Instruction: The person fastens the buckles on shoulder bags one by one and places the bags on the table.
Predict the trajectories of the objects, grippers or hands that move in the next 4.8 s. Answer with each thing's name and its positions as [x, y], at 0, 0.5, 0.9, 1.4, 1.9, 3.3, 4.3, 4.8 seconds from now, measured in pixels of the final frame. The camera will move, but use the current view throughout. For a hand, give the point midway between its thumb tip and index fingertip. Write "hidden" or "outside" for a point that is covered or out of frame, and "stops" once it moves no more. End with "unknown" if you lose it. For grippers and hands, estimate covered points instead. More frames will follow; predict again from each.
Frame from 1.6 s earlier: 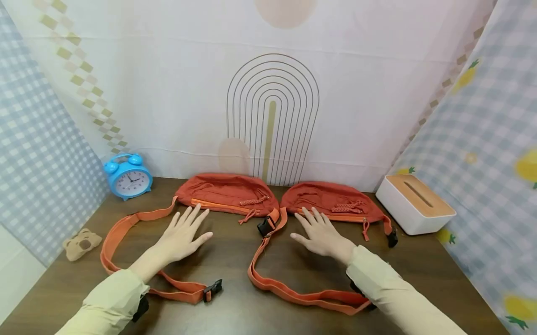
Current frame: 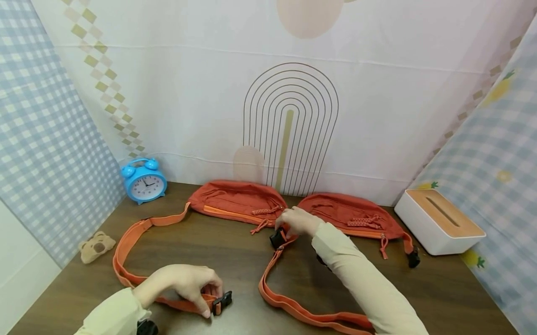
left hand: [215, 307] [223, 303] [228, 294] [231, 301] [235, 285] [254, 242] [259, 238] [259, 235]

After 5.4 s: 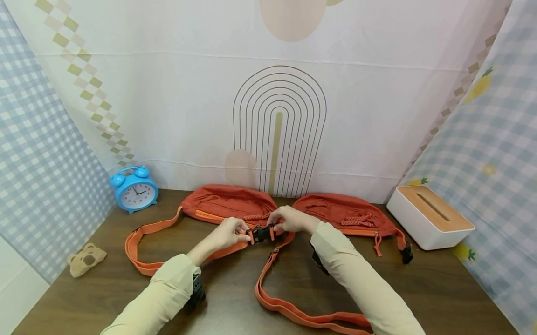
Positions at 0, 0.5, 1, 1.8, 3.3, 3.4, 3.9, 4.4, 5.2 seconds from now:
left hand: [252, 235] [253, 235] [253, 233] [254, 235] [253, 243] [253, 243] [266, 237] [338, 277] [391, 333]
right hand: [273, 227] [272, 227] [272, 226] [271, 226] [411, 241] [410, 239] [406, 240] stops

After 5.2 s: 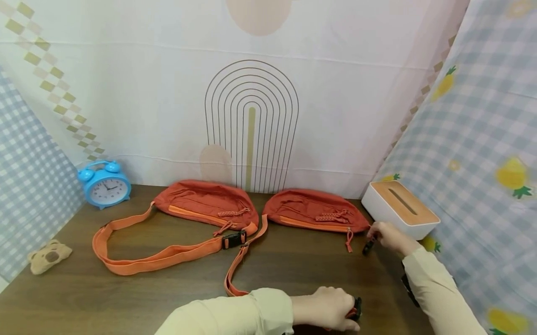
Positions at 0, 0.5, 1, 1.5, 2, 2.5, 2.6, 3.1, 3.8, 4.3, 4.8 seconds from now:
left hand: [353, 323] [352, 305] [348, 272] [345, 253] [341, 246] [338, 243] [338, 243] [340, 243] [340, 244] [341, 246] [345, 246]
right hand: [376, 238] [376, 237] [374, 237] [371, 243] [368, 241] [366, 239] [365, 239] stops

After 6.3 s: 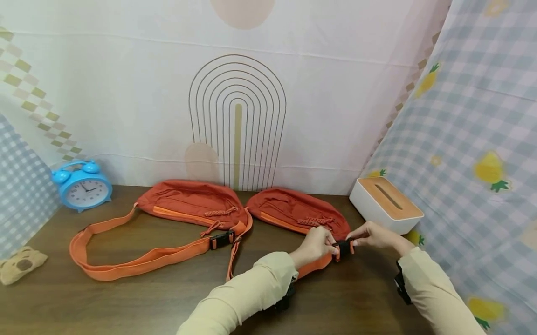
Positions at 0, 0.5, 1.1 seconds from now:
left hand: [339, 250] [347, 256] [355, 259]

